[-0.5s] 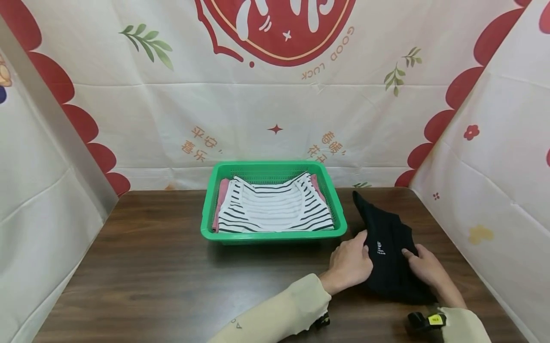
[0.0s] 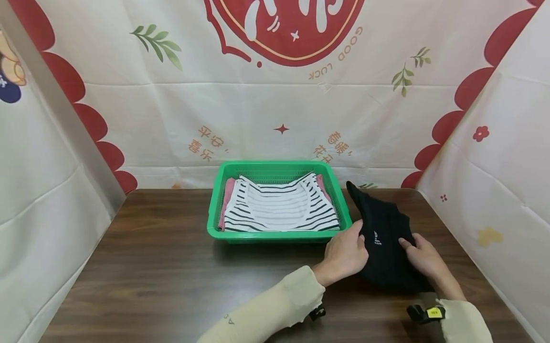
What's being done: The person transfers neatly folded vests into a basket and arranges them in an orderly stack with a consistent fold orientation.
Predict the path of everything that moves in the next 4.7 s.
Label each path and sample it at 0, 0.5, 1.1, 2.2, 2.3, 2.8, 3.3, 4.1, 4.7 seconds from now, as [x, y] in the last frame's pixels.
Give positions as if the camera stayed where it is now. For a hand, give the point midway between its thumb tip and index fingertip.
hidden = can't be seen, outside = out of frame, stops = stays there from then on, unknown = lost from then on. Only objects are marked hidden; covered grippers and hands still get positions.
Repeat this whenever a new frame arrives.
folded black vest with white logo: [387, 241] [376, 231] [358, 217] [321, 200] [319, 199] [309, 196] [298, 194] [286, 189] [283, 192]
left hand: [374, 227] [360, 216] [337, 203] [296, 191] [293, 191] unknown
right hand: [412, 238] [404, 226] [393, 213] [360, 192] [358, 191] [347, 186] [335, 183] [322, 179] [319, 179]

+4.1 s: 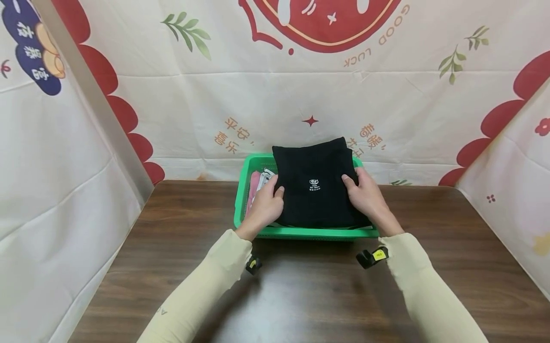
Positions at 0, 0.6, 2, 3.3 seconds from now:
folded black vest with white logo: [315, 185] [312, 188] [308, 194] hidden
left hand: [290, 180] [286, 183] [283, 190] unknown

